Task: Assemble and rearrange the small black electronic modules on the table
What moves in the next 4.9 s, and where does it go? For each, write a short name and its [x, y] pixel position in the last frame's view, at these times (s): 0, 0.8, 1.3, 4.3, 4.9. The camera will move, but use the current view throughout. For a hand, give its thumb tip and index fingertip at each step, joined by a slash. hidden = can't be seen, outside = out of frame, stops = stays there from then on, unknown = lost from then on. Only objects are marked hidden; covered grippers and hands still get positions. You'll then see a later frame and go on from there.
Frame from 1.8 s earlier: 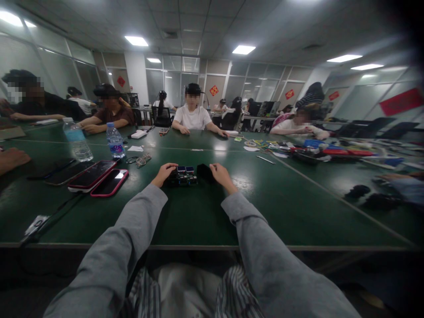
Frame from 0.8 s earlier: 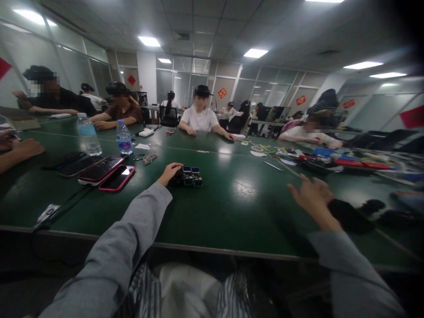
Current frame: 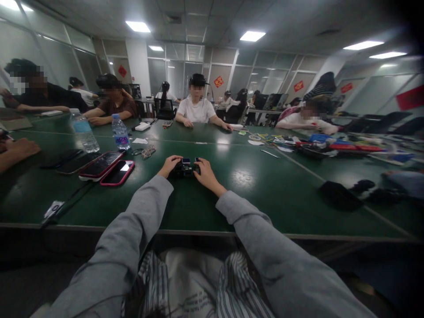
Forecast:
black plastic case half: [338, 194] [338, 194] [338, 194] [311, 189] [175, 195]
small green circuit board: [195, 167] [199, 165] [201, 164] [308, 182] [167, 187]
right hand: [195, 171]/[193, 164] [198, 167]/[199, 162] [206, 162]/[205, 162] [309, 186]/[319, 183] [173, 189]/[168, 184]

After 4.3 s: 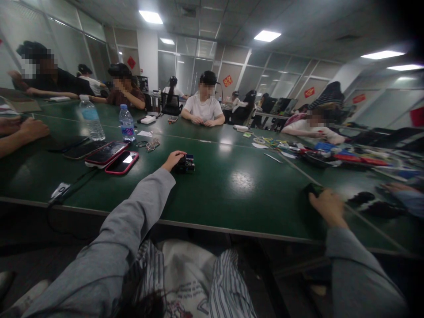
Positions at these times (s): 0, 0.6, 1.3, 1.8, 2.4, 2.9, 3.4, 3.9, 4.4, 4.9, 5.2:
black plastic case half: [311, 194] [177, 188] stops
small green circuit board: [309, 187] [169, 179] [178, 181] stops
small green circuit board: [189, 163] [189, 163] [194, 163] [197, 162] [201, 161] [195, 163] stops
right hand: [310, 191]/[320, 190] [176, 182]/[171, 177] [189, 173]/[194, 165] [200, 164]/[201, 161] [200, 164]/[202, 163] [195, 171]/[196, 164] [193, 170]/[195, 165] [196, 170]/[194, 163] stops

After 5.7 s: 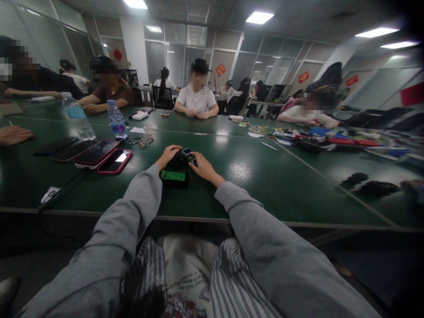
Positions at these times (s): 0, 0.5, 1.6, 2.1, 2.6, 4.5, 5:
small green circuit board: [189, 155] [190, 157] [325, 183] [328, 186] stops
black plastic case half: [176, 160] [176, 160] [176, 160] [176, 160] [176, 160] [334, 177] [328, 174]
left hand: [179, 150]/[182, 149] [179, 150]/[182, 149] [179, 150]/[182, 148] [177, 142]/[182, 147] stops
right hand: [191, 164]/[190, 154] [190, 164]/[191, 155] [314, 183]/[321, 179] [227, 158]/[228, 149] [182, 166]/[180, 159] [330, 180]/[346, 175] [324, 179]/[338, 172]

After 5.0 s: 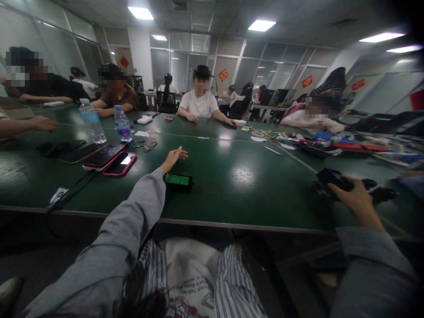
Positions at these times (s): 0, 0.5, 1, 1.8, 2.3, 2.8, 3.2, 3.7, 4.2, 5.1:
black plastic case half: [333, 180] [304, 174] [199, 163] [184, 166] stops
right hand: [330, 185]/[344, 178] [297, 178]/[310, 171] [200, 171]/[200, 158] [187, 174]/[186, 159] stops

